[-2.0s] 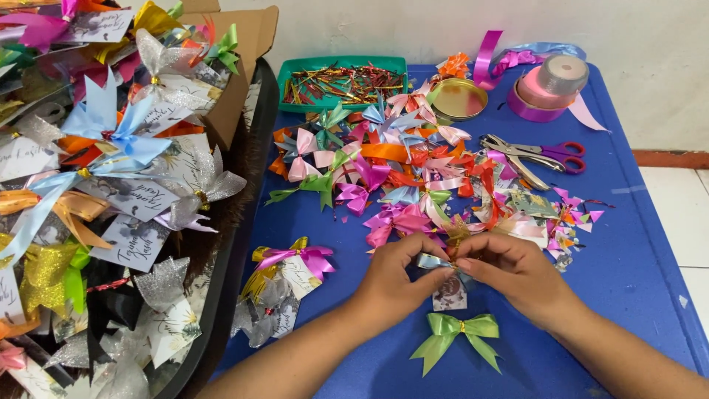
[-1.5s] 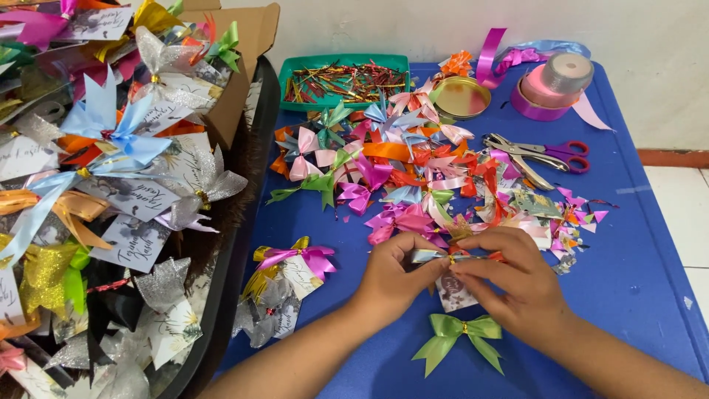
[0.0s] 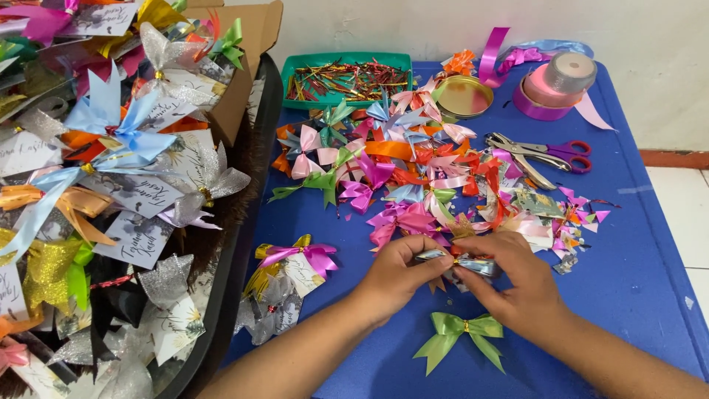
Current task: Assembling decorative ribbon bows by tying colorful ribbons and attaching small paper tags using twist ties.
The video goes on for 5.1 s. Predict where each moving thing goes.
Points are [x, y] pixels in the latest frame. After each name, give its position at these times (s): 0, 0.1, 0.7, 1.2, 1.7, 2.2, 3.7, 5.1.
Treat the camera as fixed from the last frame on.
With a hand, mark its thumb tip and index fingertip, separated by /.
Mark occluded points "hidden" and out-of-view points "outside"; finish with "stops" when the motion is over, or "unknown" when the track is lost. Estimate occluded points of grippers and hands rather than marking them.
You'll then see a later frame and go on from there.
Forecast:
light blue ribbon bow with tag: [455, 264] [456, 264] [455, 270] [456, 269] [453, 271] [457, 295] [452, 273] [453, 270]
left hand: [450, 260]/[449, 263] [452, 260]/[453, 264] [450, 263]/[451, 265] [451, 256]/[450, 257] [449, 257]/[449, 258] [457, 283]/[458, 283] [449, 261]/[456, 268] [453, 264]/[448, 276]
right hand: [458, 274]/[458, 242] [458, 274]/[461, 240] [479, 277]/[461, 259] [502, 283]/[457, 259] [494, 282]/[458, 258] [477, 289]/[470, 284] [460, 265]/[448, 257] [460, 275]/[457, 268]

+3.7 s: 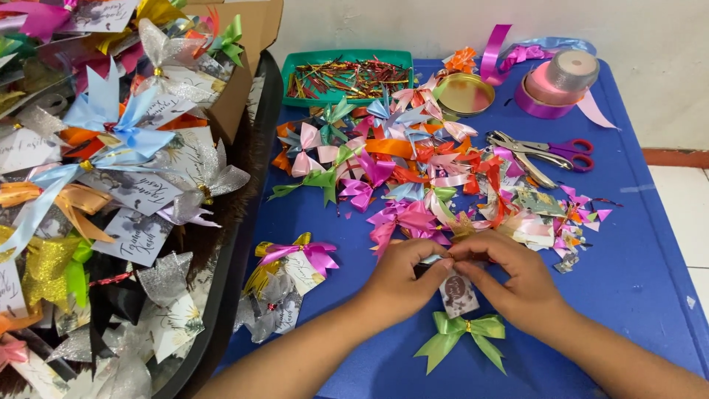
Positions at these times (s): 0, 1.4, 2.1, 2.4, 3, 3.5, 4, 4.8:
light blue ribbon bow with tag: [452, 272] [454, 269] [457, 267] [458, 268] [457, 276] [456, 275] [456, 267] [460, 237]
left hand: [450, 260]/[456, 267] [453, 262]/[449, 275] [456, 262]/[446, 276] [451, 267]/[450, 275] [455, 273]/[458, 269] [447, 274]/[455, 266] [452, 271]/[452, 239] [440, 254]/[433, 228]
right hand: [460, 263]/[448, 255] [461, 273]/[457, 266] [466, 270]/[466, 255] [465, 271]/[464, 258] [471, 280]/[454, 259] [464, 282]/[451, 278] [471, 274]/[461, 273] [481, 240]/[470, 242]

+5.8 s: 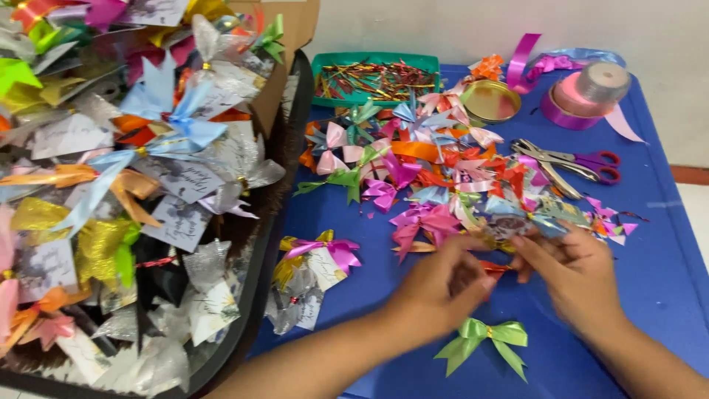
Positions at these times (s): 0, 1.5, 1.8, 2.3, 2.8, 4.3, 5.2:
light blue ribbon bow with tag: [515, 219] [335, 268] stops
light green ribbon bow: [487, 337] hidden [491, 330] [471, 233] [483, 260] [489, 261] [487, 278]
left hand: [492, 282]/[487, 250] [438, 317]/[436, 321] outside [468, 312]/[497, 254] [454, 281]/[468, 232] [469, 259]/[464, 238] [484, 279]/[484, 274]
right hand: [515, 243]/[521, 238] [379, 313]/[361, 262] [474, 263]/[456, 241] [504, 259]/[498, 247] [491, 272]/[486, 239] [519, 286]/[517, 269] [492, 285]/[486, 278]

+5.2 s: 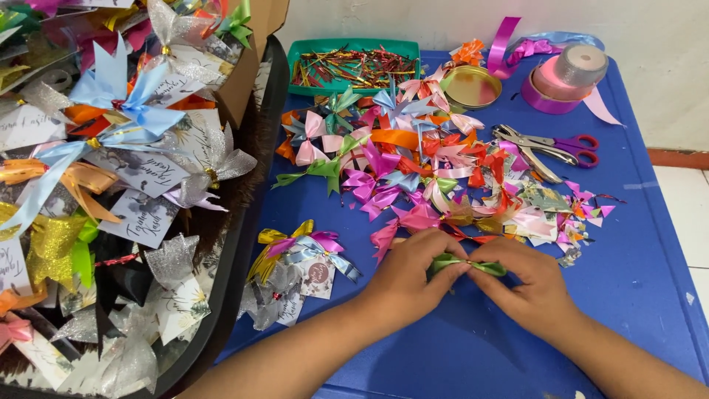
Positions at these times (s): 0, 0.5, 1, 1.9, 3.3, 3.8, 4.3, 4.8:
light green ribbon bow: [469, 264] [557, 180] [433, 126] [439, 130] stops
magenta ribbon bow: [370, 174] [370, 174] [370, 174] [484, 299] [479, 271] [473, 287] [513, 348] [478, 279]
left hand: [463, 265]/[463, 260] [479, 308]/[478, 310] [473, 340]/[481, 349] [469, 270]/[476, 270] [475, 273]/[475, 267] [479, 285]/[484, 284] [502, 334]/[505, 340] [473, 273]/[467, 269]
right hand: [471, 270]/[466, 264] [558, 199]/[567, 176] [430, 128]/[445, 87] [499, 285]/[491, 240] [492, 283]/[490, 265] [491, 290]/[482, 282] [486, 338]/[477, 335] [498, 307]/[508, 283]

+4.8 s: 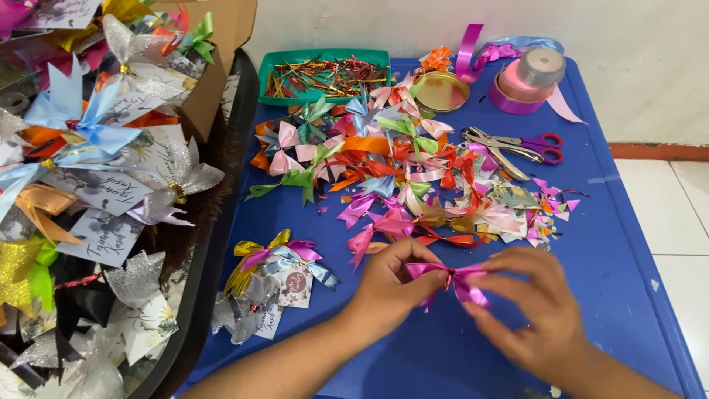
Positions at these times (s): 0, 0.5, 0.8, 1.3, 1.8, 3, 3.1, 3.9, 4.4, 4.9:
magenta ribbon bow: [451, 277] [454, 293] [459, 294] [463, 300] [458, 301] [462, 306] [464, 306] [464, 306] [453, 296] [449, 290]
left hand: [444, 271]/[438, 268] [452, 286]/[448, 280] [454, 289]/[454, 287] [461, 302]/[459, 297] [459, 300]/[452, 294] [464, 301]/[458, 296] [464, 301]/[457, 297] [468, 297]/[456, 296] [453, 283]/[445, 282] [448, 276]/[442, 276]
right hand: [469, 303]/[475, 279] [452, 299]/[456, 282] [465, 294]/[465, 287] [470, 282]/[469, 285] [467, 290]/[464, 294] [473, 281]/[477, 288] [475, 280]/[479, 287] [481, 275]/[484, 281] [560, 206]/[555, 199] [528, 214]/[532, 198]

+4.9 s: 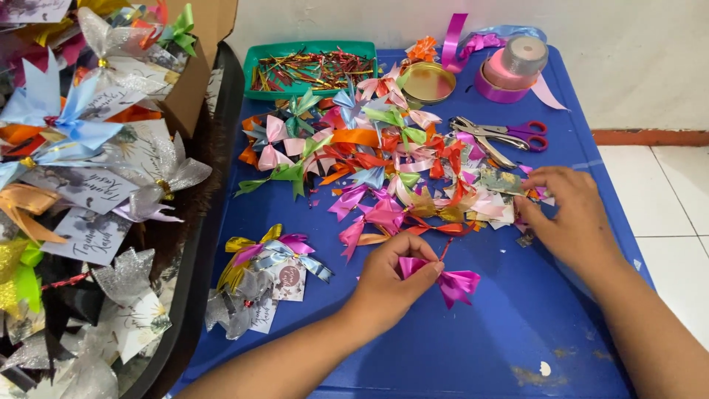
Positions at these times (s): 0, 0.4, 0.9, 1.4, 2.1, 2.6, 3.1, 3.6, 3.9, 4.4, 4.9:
magenta ribbon bow: [441, 277] [441, 276] [441, 270] [441, 265] [438, 259] [435, 258] [442, 268] [447, 262] [450, 270] [449, 272] [442, 263]
small printed paper tag: [502, 182] [498, 185] [499, 190] [466, 222] [448, 241] [434, 273] [432, 292] [440, 284] [442, 293] stops
left hand: [440, 263]/[434, 264] [439, 261]/[433, 259] [440, 258]/[432, 255] [439, 254]/[430, 252] [434, 249]/[425, 247] [435, 246]/[422, 247] [445, 259]/[433, 255] [444, 259]/[437, 252] [448, 267]/[441, 263] [445, 269]/[439, 267] [437, 258]/[431, 255]
right hand: [516, 201]/[519, 185] [513, 195]/[510, 184] [520, 189]/[515, 192] [482, 228]/[483, 223] [465, 256]/[460, 248] [454, 284]/[445, 275] [454, 280]/[450, 263] [459, 267]/[455, 260] [463, 253]/[455, 245] [457, 275]/[457, 259] [448, 279]/[446, 269]

